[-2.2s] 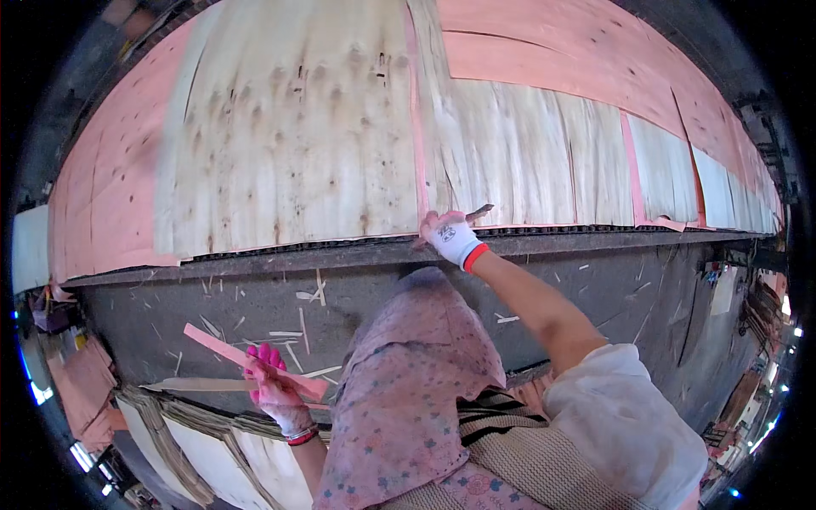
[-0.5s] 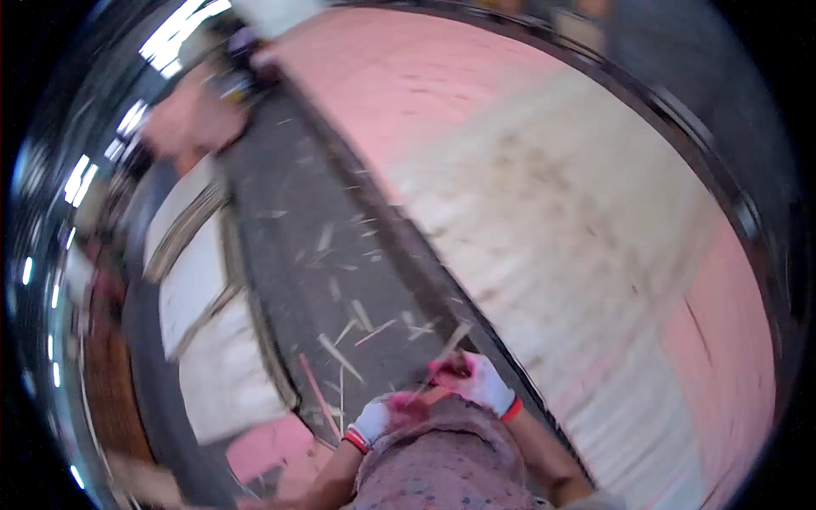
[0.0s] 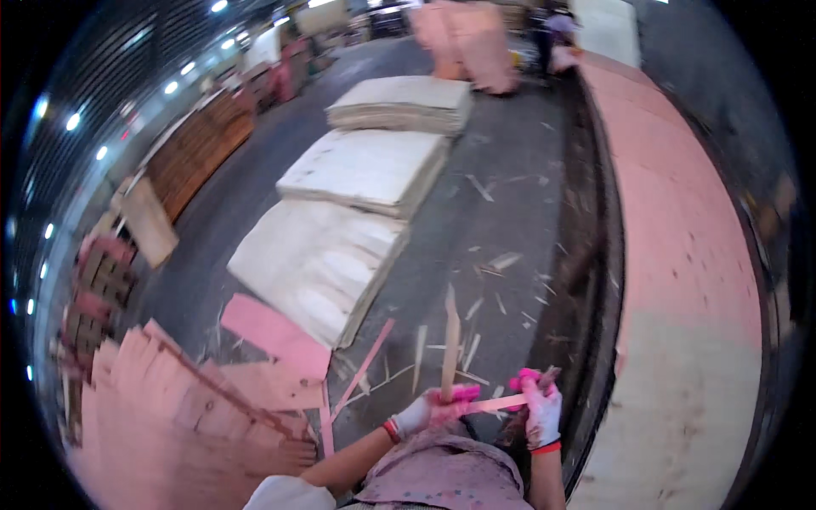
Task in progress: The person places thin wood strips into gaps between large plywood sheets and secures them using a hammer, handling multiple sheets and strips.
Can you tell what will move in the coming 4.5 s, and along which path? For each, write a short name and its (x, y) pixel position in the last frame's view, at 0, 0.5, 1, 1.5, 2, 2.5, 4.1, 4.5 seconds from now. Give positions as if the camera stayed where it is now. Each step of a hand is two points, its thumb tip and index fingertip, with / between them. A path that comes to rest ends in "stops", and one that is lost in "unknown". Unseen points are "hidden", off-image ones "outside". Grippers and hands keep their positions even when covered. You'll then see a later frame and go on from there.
flat metal hand tool: (535, 393) (492, 266) (405, 189) (403, 196) (416, 220) (414, 210) (394, 213) (407, 210)
short pink veneer strip: (485, 405) (444, 304) (396, 210) (347, 223) (344, 235) (349, 212) (356, 190) (355, 190)
pale pointed veneer strip: (450, 344) (399, 325) hidden hidden hidden hidden hidden hidden
smooth white veneer sheet: (363, 166) (363, 166) (363, 166) (363, 166) (372, 166) (370, 162) (381, 159) (383, 160)
left hand: (463, 410)/(475, 389) (385, 350)/(369, 326) (362, 215)/(358, 214) (357, 223)/(359, 226) (354, 230)/(356, 237) (358, 208)/(361, 215) (368, 188)/(366, 198) (367, 188)/(364, 199)
right hand: (528, 379)/(525, 374) (477, 262)/(476, 261) (396, 192)/(395, 195) (392, 188)/(394, 195) (410, 210)/(413, 215) (402, 208)/(408, 215) (390, 211)/(395, 215) (399, 206)/(410, 210)

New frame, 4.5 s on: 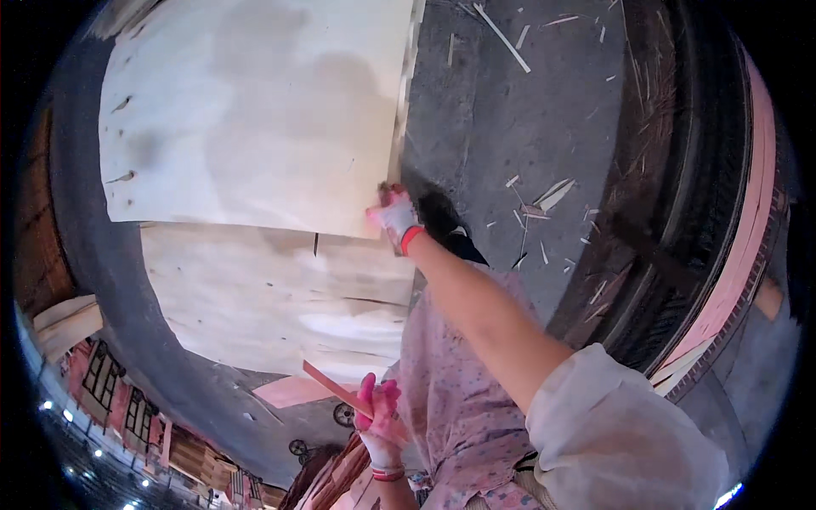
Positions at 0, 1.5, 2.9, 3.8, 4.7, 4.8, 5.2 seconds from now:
flat metal hand tool: (385, 198) (600, 417) (747, 293) (674, 379) (654, 352) (655, 349) (656, 332)
short pink veneer strip: (353, 399) (284, 331) hidden (723, 203) (735, 208) (738, 214) (741, 198)
smooth white veneer sheet: (261, 115) (606, 368) hidden (784, 299) stops
rippled pale veneer sheet: hidden hidden (759, 165) (710, 287) (708, 279) (704, 284) (716, 262)
left hand: (381, 394)/(372, 379) (290, 304)/(302, 309) (765, 151)/(756, 142) (729, 206)/(712, 209) (732, 210)/(733, 213) (734, 217)/(735, 218) (726, 210)/(725, 211)
right hand: (369, 204)/(385, 182) (601, 411)/(596, 393) (749, 296)/(746, 291) (680, 373)/(679, 373) (653, 356)/(653, 356) (654, 354)/(654, 354) (654, 340)/(652, 336)

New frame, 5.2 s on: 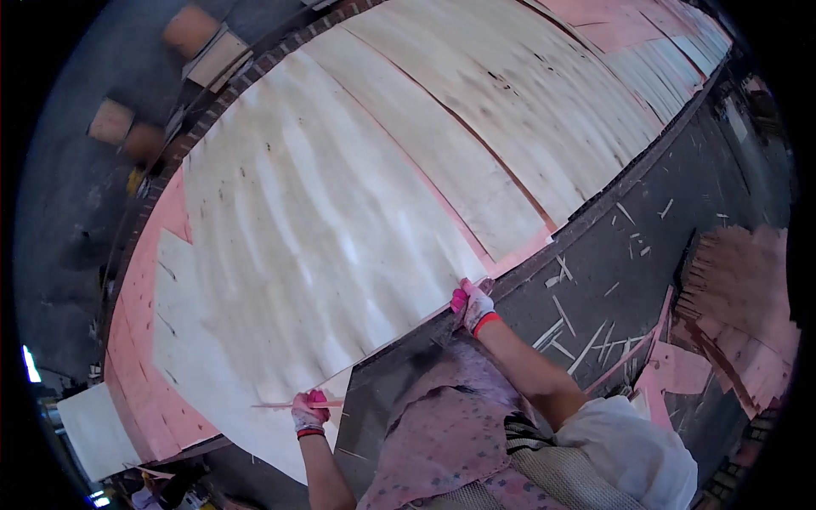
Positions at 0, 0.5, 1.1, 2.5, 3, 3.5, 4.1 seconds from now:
flat metal hand tool: (472, 300) (488, 304) (519, 323) (591, 158) (527, 168) (495, 226) (548, 277)
short pink veneer strip: (298, 404) (348, 443) (346, 431) outside (332, 116) (332, 240) (418, 223)
smooth white veneer sheet: (198, 351) (198, 351) (225, 365) (298, 358) stops
rippled pale veneer sheet: (312, 229) (343, 216) (334, 215) stops
narrow pale veneer sheet: (427, 140) (427, 140) (427, 140) outside (288, 82) (357, 145) (439, 188)
left hand: (315, 380)/(318, 385) (344, 431)/(354, 429) (334, 428)/(341, 425) outside unknown
right hand: (479, 280)/(478, 285) (481, 280)/(483, 287) (497, 299)/(499, 306) (577, 152)/(563, 133) (515, 194)/(524, 154) (462, 241)/(461, 231) (532, 269)/(535, 269)

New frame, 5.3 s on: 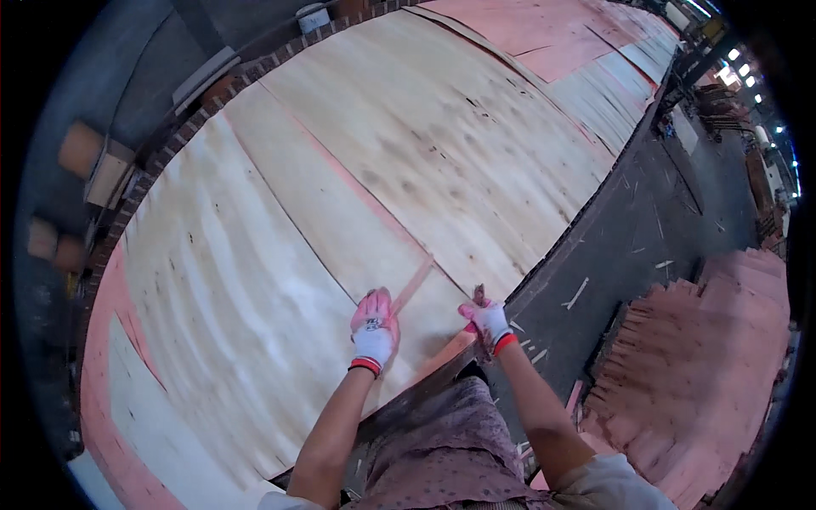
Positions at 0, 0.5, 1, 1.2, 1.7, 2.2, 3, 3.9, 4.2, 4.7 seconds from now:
flat metal hand tool: (481, 319) (472, 326) (485, 342) (402, 393) (302, 492) outside (258, 499) (242, 466) (234, 471) (226, 468)
short pink veneer strip: (402, 296) (401, 305) (315, 306) (259, 425) outside outside outside outside outside outside
smooth white veneer sheet: (153, 427) (153, 427) (153, 427) (153, 427) (172, 478) (157, 488) (148, 459) (162, 425) (158, 424) (154, 422)
narrow pale veneer sheet: (334, 229) (341, 226) (328, 245) stops
left hand: (388, 319)/(381, 293) (389, 324)/(383, 296) (331, 307)/(332, 293) (256, 423)/(255, 409) outside outside outside outside outside outside
right hand: (458, 309)/(468, 303) (455, 312)/(457, 311) (471, 339)/(472, 331) (385, 401)/(383, 393) (297, 504)/(307, 488) outside (237, 490)/(249, 485) (240, 473)/(237, 464) (233, 479)/(237, 473) (224, 477)/(234, 474)

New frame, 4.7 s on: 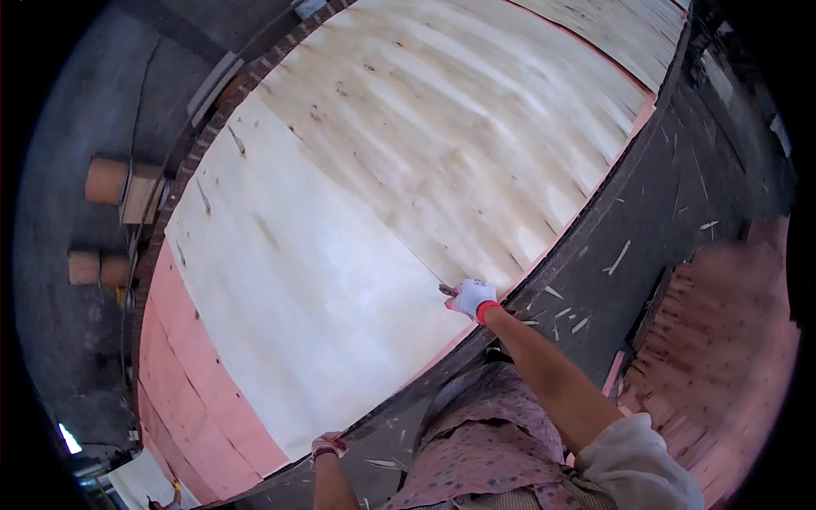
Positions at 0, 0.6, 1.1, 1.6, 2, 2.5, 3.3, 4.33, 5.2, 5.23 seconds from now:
flat metal hand tool: (450, 291) (465, 288) (451, 298) (496, 293) (576, 358) (472, 508) (552, 485) (572, 426) (736, 437) (741, 430)
short pink veneer strip: (329, 440) (340, 426) (369, 343) (368, 332) (389, 342) (463, 371) (577, 404) (519, 404) (702, 368) (700, 365)
long pink veneer strip: hidden hidden hidden hidden (554, 438) (554, 438) (554, 438) (570, 414) (728, 419) (733, 413)
smooth white veneer sheet: (306, 280) (317, 274) (275, 265) stops
left hand: (326, 435)/(330, 432) (336, 415)/(343, 413) (375, 344)/(368, 345) (381, 333)/(370, 342) (395, 356)/(385, 349) (437, 339)/(430, 333) (569, 414)/(568, 404) (515, 425)/(509, 412) (685, 385)/(694, 373) (686, 379)/(692, 370)
right hand: (448, 303)/(457, 300) (464, 303)/(475, 300) (452, 310)/(447, 295) (476, 287)/(480, 282) (568, 363)/(566, 361) (483, 501)/(479, 501) (556, 481)/(551, 479) (571, 426)/(571, 426) (738, 430)/(739, 425) (744, 423)/(745, 417)

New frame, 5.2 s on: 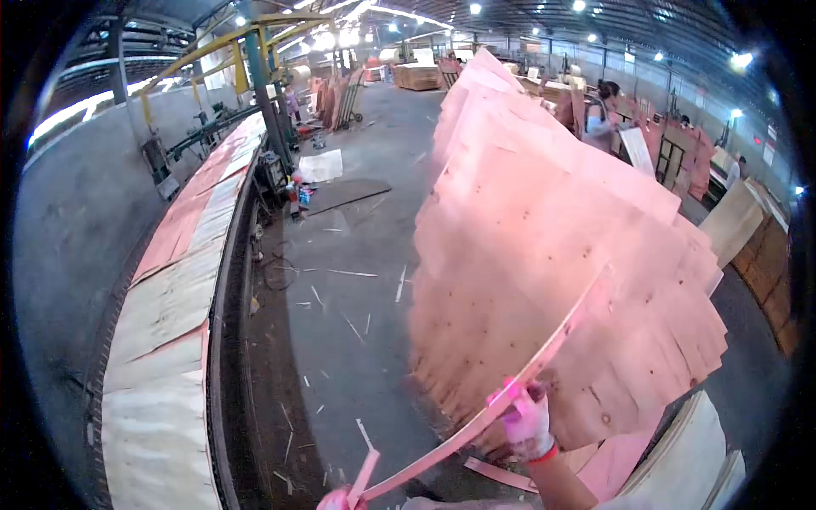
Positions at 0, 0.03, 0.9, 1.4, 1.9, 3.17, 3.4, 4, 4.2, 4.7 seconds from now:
flat metal hand tool: (533, 393) (524, 382) (290, 333) (254, 295) (214, 283) (192, 347) (188, 346) (190, 323) (182, 336) (170, 320)
short pink veneer strip: (365, 472) (361, 472) (229, 340) (201, 334) (230, 356) (171, 353) (174, 354) (175, 359) (175, 359) (163, 356)
long pink veneer strip: (497, 408) (491, 397) (203, 308) (195, 298) (182, 296) (162, 361) (161, 360) (166, 364) stops
left hand: (359, 508)/(347, 495) (355, 503)/(347, 494) (246, 328)/(247, 329) (215, 334)/(206, 336) (228, 354)/(225, 355) (172, 360)/(166, 358) (174, 362)/(169, 360) (175, 363)/(170, 361) (176, 363)/(170, 361) (165, 357)/(168, 365)
right hand: (515, 395)/(510, 389) (507, 380)/(504, 373) (283, 341)/(285, 341) (250, 303)/(251, 304) (211, 292)/(212, 293) (191, 349)/(198, 349) (187, 346)/(192, 347) (189, 336)/(190, 335) (181, 335)/(185, 334) (163, 320)/(167, 327)

